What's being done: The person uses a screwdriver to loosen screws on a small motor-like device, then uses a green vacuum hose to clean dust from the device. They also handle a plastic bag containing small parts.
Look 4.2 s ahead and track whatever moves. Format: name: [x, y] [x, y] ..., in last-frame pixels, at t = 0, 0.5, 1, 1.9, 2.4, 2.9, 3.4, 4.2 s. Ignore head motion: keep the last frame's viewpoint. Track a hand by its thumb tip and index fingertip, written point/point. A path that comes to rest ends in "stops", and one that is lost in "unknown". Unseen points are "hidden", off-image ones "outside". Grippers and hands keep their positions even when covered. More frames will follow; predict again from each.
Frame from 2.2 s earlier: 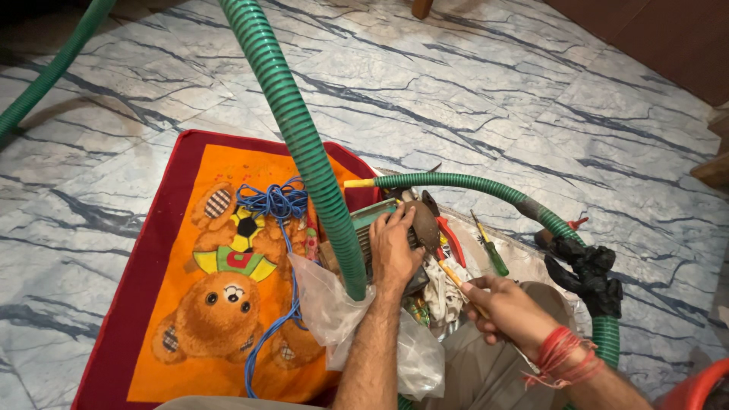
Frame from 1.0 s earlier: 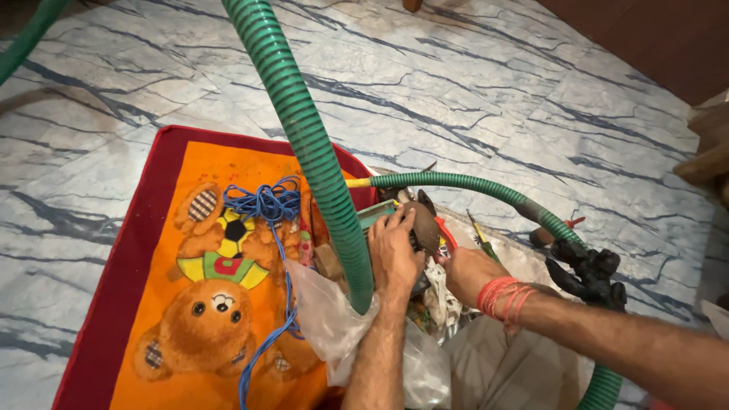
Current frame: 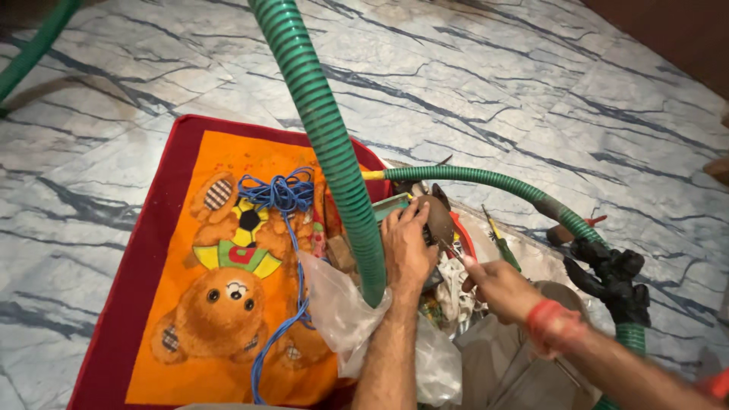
thin tan-handled screwdriver: [478, 277] [511, 282] [494, 310] [474, 277] stops
right hand: [466, 259]/[467, 290] [508, 285]/[492, 286] [480, 290]/[474, 304] [463, 270]/[465, 291] [457, 275]/[464, 280] [459, 276]/[463, 273] [459, 280]/[461, 279] [459, 274]/[463, 285]

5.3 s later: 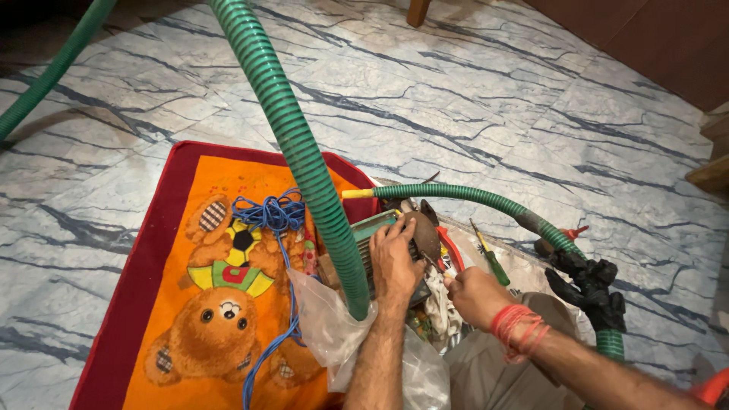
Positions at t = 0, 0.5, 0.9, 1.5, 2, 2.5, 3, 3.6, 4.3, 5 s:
thin tan-handled screwdriver: [459, 287] [461, 286] [460, 286] [661, 335] [616, 299] [541, 273] [393, 143] [428, 236] [410, 180] [418, 199]
small electric pump motor: [394, 248] [394, 248] [394, 248] [394, 248] [394, 248] [379, 253] [400, 263] [367, 238] [345, 185] [363, 188]
green ribbed hose with black taped joint: [591, 288] [591, 288] [591, 288] [591, 288] [586, 275] [509, 205] [359, 73] outside outside outside
long green ribbed hose: [286, 120] [286, 120] [286, 120] [286, 120] [259, 80] [192, 51] [218, 5] stops
translucent white plastic bag: [355, 339] [355, 339] [355, 339] [355, 339] [391, 352] [318, 323] [298, 169] stops
left hand: [423, 265]/[412, 219] [419, 265]/[413, 220] [423, 262]/[414, 219] [380, 308]/[329, 291] [360, 283]/[331, 275] [275, 223]/[271, 235] [340, 357]/[239, 311] [165, 103]/[84, 92] [334, 170]/[294, 78] [389, 187]/[350, 140]
right hand: [445, 278]/[457, 296] [442, 277]/[459, 298] [443, 273]/[455, 299] [669, 291]/[637, 304] [601, 293]/[580, 310] [537, 256]/[543, 286] [348, 90]/[378, 135] [415, 264]/[424, 215] [406, 180]/[402, 168] [421, 187]/[415, 187]

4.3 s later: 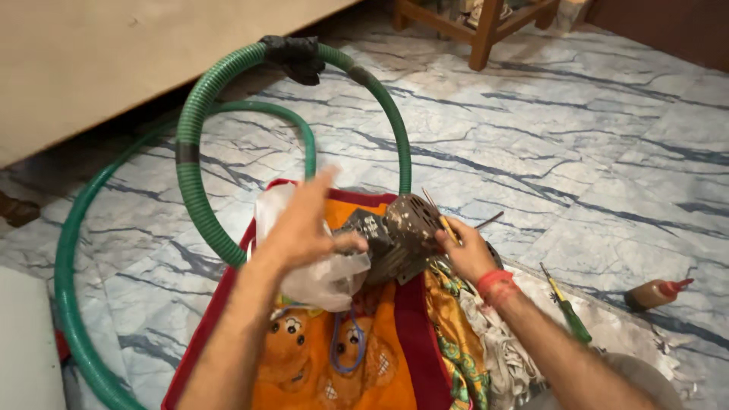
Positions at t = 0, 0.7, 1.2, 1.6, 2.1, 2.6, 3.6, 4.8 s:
thin tan-handled screwdriver: [451, 232] [464, 248] [434, 327] stops
green-handled screwdriver: [566, 307] [566, 307] [566, 307] [580, 300] [470, 305] [459, 293] stops
small electric pump motor: [393, 237] [407, 240] [409, 239] [410, 242] [410, 242] [417, 241] stops
left hand: [353, 232]/[321, 161] [417, 242]/[383, 201] [418, 242]/[385, 206] [432, 241]/[388, 200] [431, 242]/[413, 214] [434, 239]/[405, 219] stops
right hand: [440, 234]/[438, 221] [457, 240]/[455, 240] [532, 317]/[535, 314] [568, 304]/[581, 312] [460, 305]/[470, 299] [451, 294]/[464, 283] [450, 292]/[461, 280] [450, 307]/[456, 284]

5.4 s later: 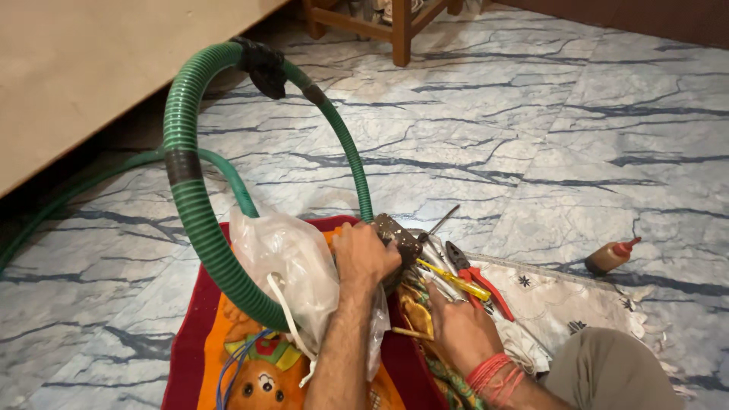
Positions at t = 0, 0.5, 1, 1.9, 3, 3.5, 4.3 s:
green-handled screwdriver: [437, 288] [440, 289] [444, 294] [448, 302] stops
left hand: [394, 243]/[375, 235] [392, 268]/[357, 233] [388, 262]/[358, 235] [382, 267]/[354, 235] stops
right hand: [434, 309]/[429, 282] [438, 304]/[431, 280] [447, 283]/[446, 282] [450, 291]/[446, 296] [437, 305]/[442, 292] stops

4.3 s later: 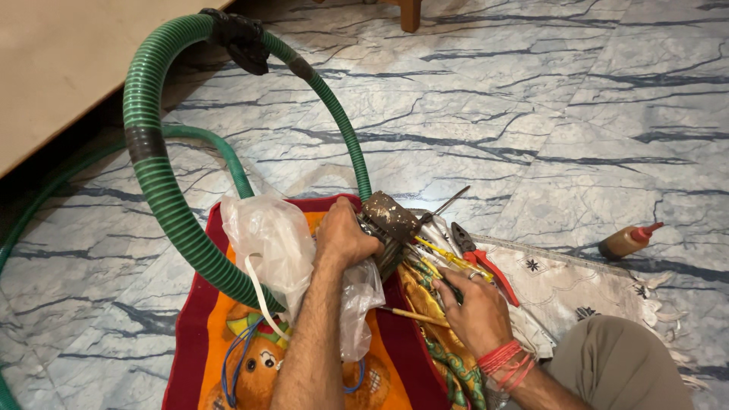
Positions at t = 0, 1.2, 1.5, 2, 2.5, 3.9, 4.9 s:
green-handled screwdriver: [445, 282] [444, 282] [445, 284] [442, 275] [449, 281] [447, 278] [514, 279]
small electric pump motor: [380, 231] [380, 232] [381, 233] [378, 232] [380, 232] [382, 229] [378, 259]
left hand: [379, 249]/[350, 213] [378, 247]/[350, 214] [379, 249]/[351, 214] [379, 249]/[353, 213] [379, 248]/[354, 215] [380, 244]/[356, 213] [288, 244]/[146, 249]
right hand: [437, 284]/[442, 269] [437, 287]/[440, 274] [437, 285]/[442, 272] [438, 287]/[440, 269] [440, 280]/[445, 270] [438, 276]/[442, 271] [440, 144]/[453, 111]

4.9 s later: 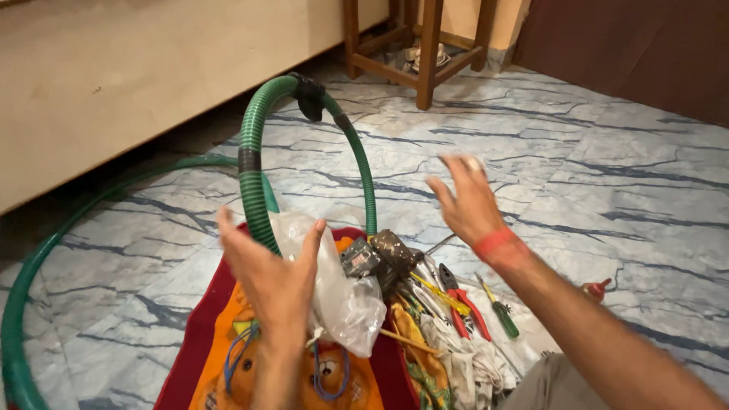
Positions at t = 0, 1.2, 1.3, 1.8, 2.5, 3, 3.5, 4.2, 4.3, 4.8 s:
small electric pump motor: [378, 260] [378, 260] [378, 260] [378, 260] [400, 295] [414, 287] [425, 291] [418, 277] [417, 276] [413, 267]
green ribbed hose with black taped joint: [309, 95] [310, 101] [312, 101] [323, 96] [418, 101] [483, 169] [521, 209] [465, 118] [454, 111] [423, 102]
translucent white plastic bag: [330, 285] [330, 285] [330, 285] [330, 285] [330, 285] [366, 312] [379, 322] [360, 282] [360, 282] [356, 270]
left hand: [318, 226]/[230, 209] [294, 230]/[262, 214] [294, 230]/[263, 213] [296, 237]/[267, 217] [367, 314]/[350, 271] [370, 349]/[354, 314] [447, 367]/[458, 308] [368, 309]/[356, 288] [361, 287]/[350, 276] [326, 260]/[323, 265]
right hand: [433, 184]/[445, 162] [248, 191]/[254, 164] [247, 190]/[254, 164] [252, 193]/[260, 170] [354, 226]/[373, 223] [466, 323]/[466, 329] [503, 378]/[502, 377] [387, 168]/[406, 187] [366, 151]/[388, 167] [369, 282]/[377, 280]

